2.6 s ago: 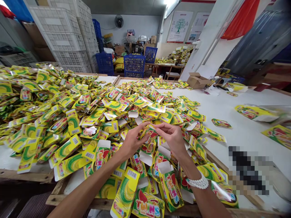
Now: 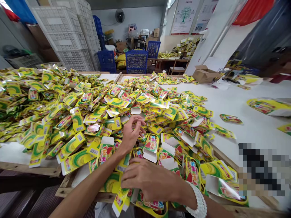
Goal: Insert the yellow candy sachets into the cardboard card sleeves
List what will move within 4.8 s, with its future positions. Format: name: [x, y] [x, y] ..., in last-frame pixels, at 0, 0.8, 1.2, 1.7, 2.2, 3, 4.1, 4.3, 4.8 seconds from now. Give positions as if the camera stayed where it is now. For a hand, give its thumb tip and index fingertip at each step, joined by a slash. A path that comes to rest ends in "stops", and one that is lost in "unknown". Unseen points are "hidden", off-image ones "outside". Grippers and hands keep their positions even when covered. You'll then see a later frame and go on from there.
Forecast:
yellow Twins candy sleeve: [124, 193] [151, 126] [152, 129] [155, 134] [154, 134] [151, 137] [151, 135] [155, 128] [162, 126]
left hand: [142, 119]/[142, 120] [149, 125]/[146, 119] [151, 126]/[149, 122] [153, 132]/[152, 123] [153, 130]/[153, 124] [152, 128]/[148, 130] [152, 133]/[148, 135] [152, 132]/[152, 122] [142, 144]/[153, 147]
right hand: [135, 185]/[125, 194] [150, 126]/[154, 118] [153, 124]/[157, 116] [161, 119]/[159, 125] [157, 125]/[156, 122] [153, 135]/[151, 128] [152, 134]/[147, 129] [158, 126]/[155, 121] [165, 121]/[163, 116]

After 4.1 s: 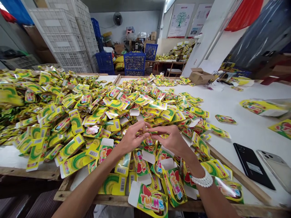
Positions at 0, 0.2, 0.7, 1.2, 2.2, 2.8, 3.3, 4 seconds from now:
yellow Twins candy sleeve: [150, 136] [154, 129] [161, 127] [274, 139] hidden hidden hidden hidden
yellow Twins candy sleeve: [150, 148] [150, 148] [150, 148] [150, 148] [147, 131] [152, 124] [151, 125] [151, 131]
left hand: [151, 134]/[147, 136] [151, 133]/[151, 123] [141, 145]/[152, 147] [143, 147]/[159, 147] [154, 132]/[148, 123] [150, 127]/[145, 117] [150, 129]/[145, 115] [149, 127]/[149, 123]
right hand: [151, 134]/[146, 130] [156, 127]/[154, 122] [163, 122]/[162, 117] [239, 113]/[205, 106] [148, 135]/[143, 119] [150, 126]/[154, 110] [151, 128]/[153, 113] [151, 128]/[153, 113]

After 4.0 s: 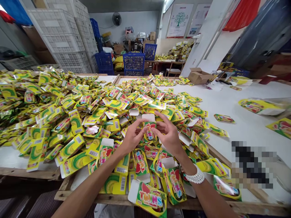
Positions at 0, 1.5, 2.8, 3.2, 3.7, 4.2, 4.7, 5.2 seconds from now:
yellow Twins candy sleeve: [150, 130] [142, 132] [142, 130] [142, 131] [142, 132] [141, 133] [139, 131] [138, 131]
left hand: [148, 127]/[149, 123] [140, 123]/[136, 118] [139, 122]/[141, 119] [140, 121]/[142, 119] [140, 122]/[142, 121] [140, 123]/[142, 121] [138, 121]/[138, 120] [137, 121]/[135, 121]
right hand: [150, 127]/[152, 113] [142, 121]/[141, 118] [144, 121]/[144, 120] [145, 121]/[146, 121] [144, 124]/[145, 122] [144, 123]/[145, 123] [138, 128]/[138, 120] [139, 128]/[138, 119]

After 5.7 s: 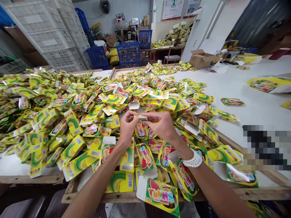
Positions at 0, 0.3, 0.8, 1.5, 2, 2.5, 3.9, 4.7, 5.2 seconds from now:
yellow Twins candy sleeve: [141, 128] [141, 130] [144, 128] [144, 122] [146, 123] [145, 124] hidden outside outside
yellow Twins candy sleeve: hidden hidden hidden hidden hidden hidden [134, 123] [140, 118] [140, 115]
left hand: [140, 117]/[137, 117] [138, 119]/[137, 119] [140, 116]/[137, 115] [146, 126]/[147, 114] [146, 127]/[149, 116] [146, 128]/[145, 115] [133, 123]/[138, 116] [145, 120]/[137, 110] [141, 112]/[130, 108]
right hand: [142, 122]/[139, 115] [142, 123]/[137, 116] [143, 117]/[142, 115] [146, 113]/[144, 113] [150, 115]/[145, 114] [144, 118]/[141, 111] [216, 87]/[183, 82] [146, 119]/[145, 108] [142, 117]/[142, 113]

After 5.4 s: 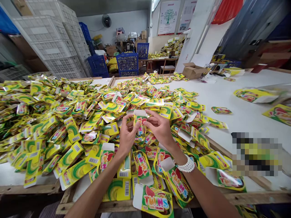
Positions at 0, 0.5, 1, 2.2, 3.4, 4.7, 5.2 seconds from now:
yellow Twins candy sleeve: [140, 124] [139, 125] [141, 127] [141, 134] [140, 133] [140, 133] [138, 132]
left hand: [141, 121]/[134, 117] [138, 121]/[135, 114] [138, 123]/[139, 115] [141, 126]/[139, 123] [139, 124]/[140, 121] [140, 123]/[141, 122] [138, 120]/[139, 120]
right hand: [142, 122]/[143, 109] [142, 121]/[142, 114] [143, 123]/[144, 111] [143, 124]/[144, 123] [141, 124]/[140, 121] [144, 124]/[145, 124] [145, 126]/[143, 120]

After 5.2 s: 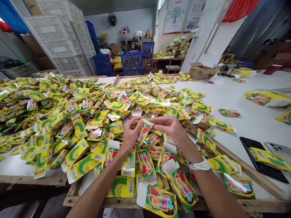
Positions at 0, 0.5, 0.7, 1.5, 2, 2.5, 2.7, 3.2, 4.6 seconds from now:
left hand: [144, 120]/[144, 119] [150, 126]/[151, 123] [149, 126]/[149, 124] [145, 122]/[147, 122] [147, 125]/[150, 125] [145, 123]/[145, 123] [145, 123]/[145, 123] [145, 124]/[145, 122] [138, 120]/[138, 117]
right hand: [152, 125]/[149, 120] [150, 127]/[147, 125] [150, 129]/[145, 124] [153, 127]/[148, 119] [147, 129]/[143, 124] [149, 126]/[150, 123] [148, 125]/[148, 123] [147, 126]/[146, 125] unknown

